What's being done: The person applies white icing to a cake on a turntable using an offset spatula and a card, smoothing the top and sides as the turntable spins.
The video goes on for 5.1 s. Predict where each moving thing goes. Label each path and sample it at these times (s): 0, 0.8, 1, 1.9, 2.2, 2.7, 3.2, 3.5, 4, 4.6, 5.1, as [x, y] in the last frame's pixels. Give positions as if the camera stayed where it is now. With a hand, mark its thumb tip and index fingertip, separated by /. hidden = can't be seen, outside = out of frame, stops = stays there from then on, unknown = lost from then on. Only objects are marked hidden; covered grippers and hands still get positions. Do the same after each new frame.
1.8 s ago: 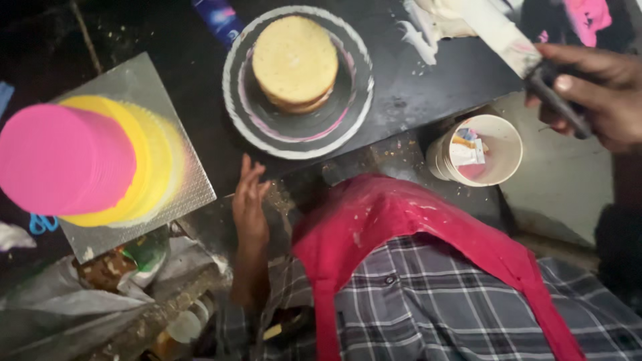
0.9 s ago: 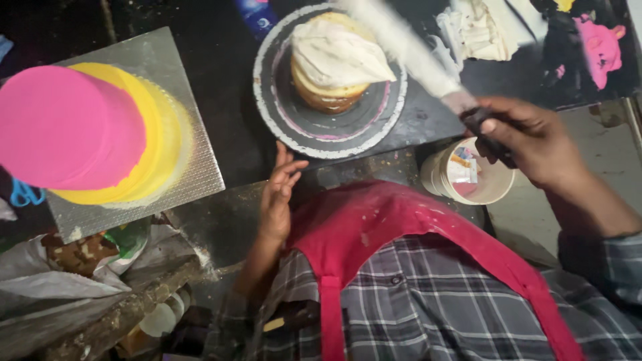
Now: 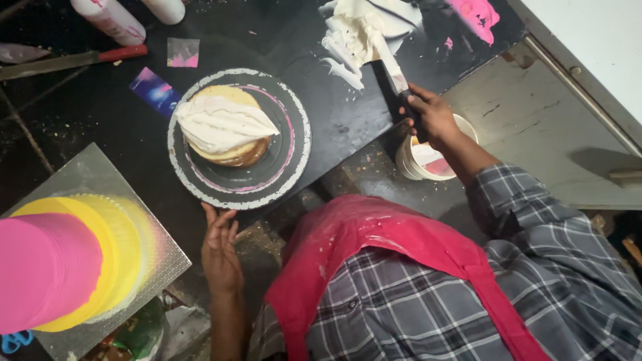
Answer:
offset icing spatula: [395, 76] [304, 119] [315, 130] [309, 125] [306, 128] [301, 149] [305, 147] [301, 143] [313, 130] [308, 139] [318, 127]
small sponge cake: [227, 125] [227, 125] [227, 125] [220, 125] [224, 124] [223, 123] [224, 123] [227, 120] [220, 121] [213, 128] [219, 127]
left hand: [210, 232]/[230, 212] [216, 236]/[234, 208] [225, 242]/[240, 213] [276, 203]/[271, 198] [238, 183]/[238, 192] [285, 195]/[276, 183] [271, 190]/[262, 184] [293, 192]/[279, 183] [310, 203]/[297, 192] [249, 207]/[265, 193] [242, 190]/[246, 189]
right hand: [410, 96]/[406, 83] [362, 144]/[349, 123] [362, 158]/[348, 137] [372, 163]/[360, 142] [369, 167]/[355, 144] [361, 184]/[347, 165] [368, 182]/[353, 164] [361, 181]/[346, 162] [376, 167]/[362, 152] [375, 180]/[361, 160] [374, 167]/[362, 146]

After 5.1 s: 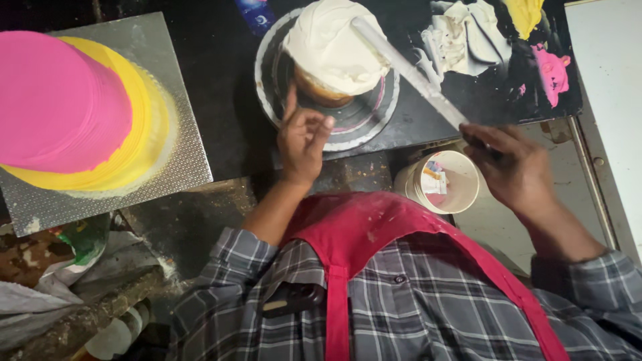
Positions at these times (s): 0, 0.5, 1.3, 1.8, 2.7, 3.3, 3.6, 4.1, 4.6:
offset icing spatula: [429, 92] [410, 98] [422, 95] [399, 121] [409, 137] [494, 76] [441, 98] [433, 119] [475, 128]
round cake turntable: [327, 78] [326, 76] [326, 74] [328, 72] [332, 71] [354, 72] stops
small sponge cake: [336, 51] [336, 51] [342, 54] [343, 53] [340, 45] [324, 57] stops
left hand: [331, 121]/[326, 125] [368, 149]/[355, 143] [347, 145]/[337, 144] [367, 159]/[356, 153] [373, 168]/[365, 144] [294, 217]/[301, 216] [283, 227]/[278, 222] [285, 225]/[283, 222] [283, 220]/[280, 216]
right hand: [466, 150]/[466, 126] [456, 155]/[450, 135] [465, 153]/[461, 135] [447, 177]/[443, 154] [453, 179]/[445, 156] [505, 106]/[505, 95] [470, 126]/[471, 113] [465, 147]/[460, 135] [460, 164]/[473, 151]

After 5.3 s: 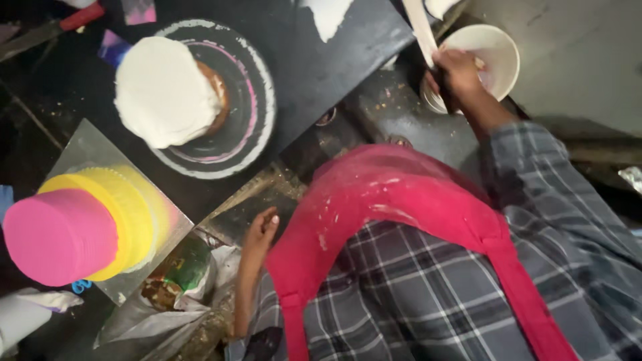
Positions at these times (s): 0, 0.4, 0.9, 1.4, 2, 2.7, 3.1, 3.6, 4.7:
offset icing spatula: [425, 38] [500, 79] [416, 89] [322, 62] [157, 36] [149, 45] [176, 54] hidden outside
round cake turntable: [199, 99] [199, 99] [199, 99] [155, 118] [172, 104] [176, 97] [183, 96] [175, 107] [184, 106]
small sponge cake: [170, 92] [170, 92] [170, 92] [170, 92] [177, 73] [190, 51] [208, 44] [222, 54] [194, 88]
left hand: [274, 218]/[272, 209] [274, 219]/[274, 212] [229, 199]/[242, 193] [217, 160]/[227, 159] [214, 138]/[224, 143] [216, 131]/[232, 137] [218, 131]/[229, 135] [210, 148]/[216, 149] [189, 170]/[199, 168]
right hand: [435, 49]/[432, 58] [511, 112]/[507, 118] [457, 115]/[449, 107] [398, 72]/[382, 56] [200, 28]/[179, 11] [196, 27]/[174, 11] [211, 22]/[190, 4] unknown

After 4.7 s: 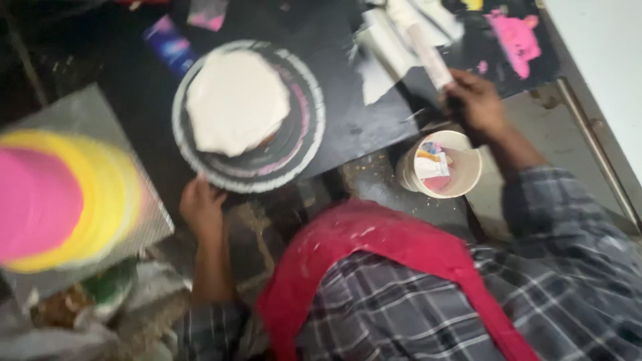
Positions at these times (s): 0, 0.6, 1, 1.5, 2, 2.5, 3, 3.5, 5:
offset icing spatula: [431, 60] [283, 67] [216, 69] [213, 84] [229, 88] [209, 86] [388, 54] [482, 37] [426, 89]
round cake turntable: [249, 116] [269, 96] [260, 91] [255, 90] [262, 88] [264, 90] [268, 97] [275, 99] [261, 111]
small sponge cake: [237, 101] [271, 72] [258, 67] [246, 70] [248, 72] [246, 79] [246, 88] [280, 88] [280, 88]
left hand: [202, 172]/[210, 173] [226, 152]/[231, 162] [249, 157]/[245, 163] [244, 157]/[242, 164] [244, 153]/[246, 159] [233, 149]/[235, 152] [237, 157]/[233, 158] [240, 162]/[241, 165] [229, 177]/[235, 183]
right hand: [452, 86]/[447, 71] [343, 66]/[326, 54] [242, 54]/[230, 41] [235, 61]/[227, 44] [245, 65]/[242, 44] [231, 80]/[238, 58] outside/[390, 4] [490, 64]/[491, 53] [458, 113]/[452, 101]

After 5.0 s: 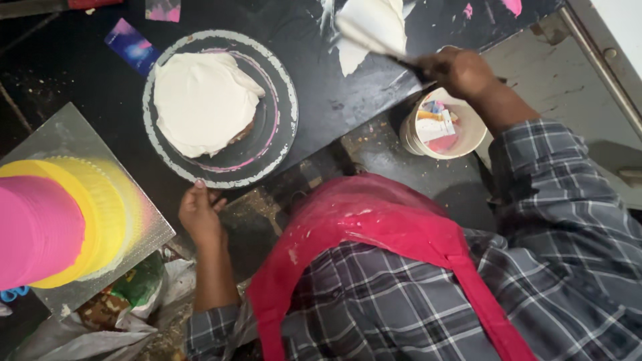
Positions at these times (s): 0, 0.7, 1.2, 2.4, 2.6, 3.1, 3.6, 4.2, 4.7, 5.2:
offset icing spatula: [391, 53] [434, 101] [420, 113] [181, 51] [191, 64] [160, 79] [172, 88] [160, 91] [153, 100] [177, 67]
round cake turntable: [221, 109] [207, 108] [221, 100] [215, 94] [212, 100] [210, 99] [203, 98] [205, 94] [219, 94] [224, 90]
small sponge cake: [206, 104] [206, 104] [206, 104] [191, 84] [192, 91] [195, 87] [196, 77] [208, 69] [229, 67] [241, 56]
left hand: [199, 183]/[207, 188] [188, 181]/[196, 180] [188, 171]/[195, 167] [228, 153]/[229, 154] [235, 162]/[235, 161] [207, 152]/[213, 153] [218, 155]/[223, 156] [226, 154]/[233, 155] [232, 150]/[236, 152] [256, 151]/[255, 154]
right hand: [429, 74]/[421, 62] [441, 149]/[446, 133] [455, 145]/[447, 132] [220, 20]/[218, 5] [199, 28]/[201, 5] [177, 68]/[175, 39] [185, 66]/[178, 44] [166, 60]/[170, 45] [163, 76]/[164, 50] [195, 50]/[207, 33]

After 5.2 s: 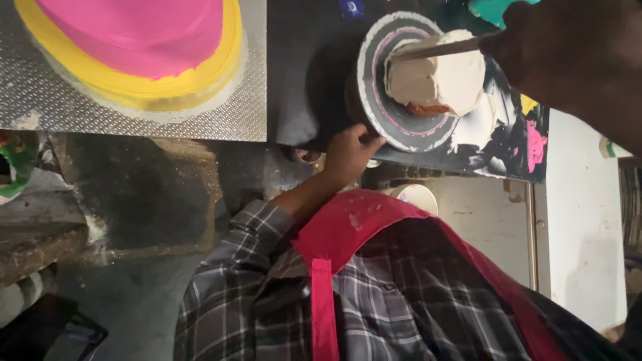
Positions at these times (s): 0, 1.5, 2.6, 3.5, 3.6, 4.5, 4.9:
offset icing spatula: [451, 48] [483, 128] [446, 65] [438, 63] [439, 71] [435, 36] [440, 61]
round cake turntable: [408, 82] [394, 70] [394, 72] [394, 68] [394, 69] [394, 66] [399, 69]
small sponge cake: [436, 73] [401, 62] [411, 65] [425, 64] stops
left hand: [384, 140]/[367, 140] [352, 126]/[345, 129] [341, 113]/[312, 82] [360, 128]/[335, 87] [355, 120]/[330, 78] [359, 131]/[339, 93] [360, 133]/[342, 94]
right hand: [501, 56]/[511, 55] [484, 159]/[482, 152] [514, 78]/[500, 64] [496, 70]/[506, 65] [500, 77]/[506, 71] [491, 50]/[511, 43] [487, 42]/[516, 36]

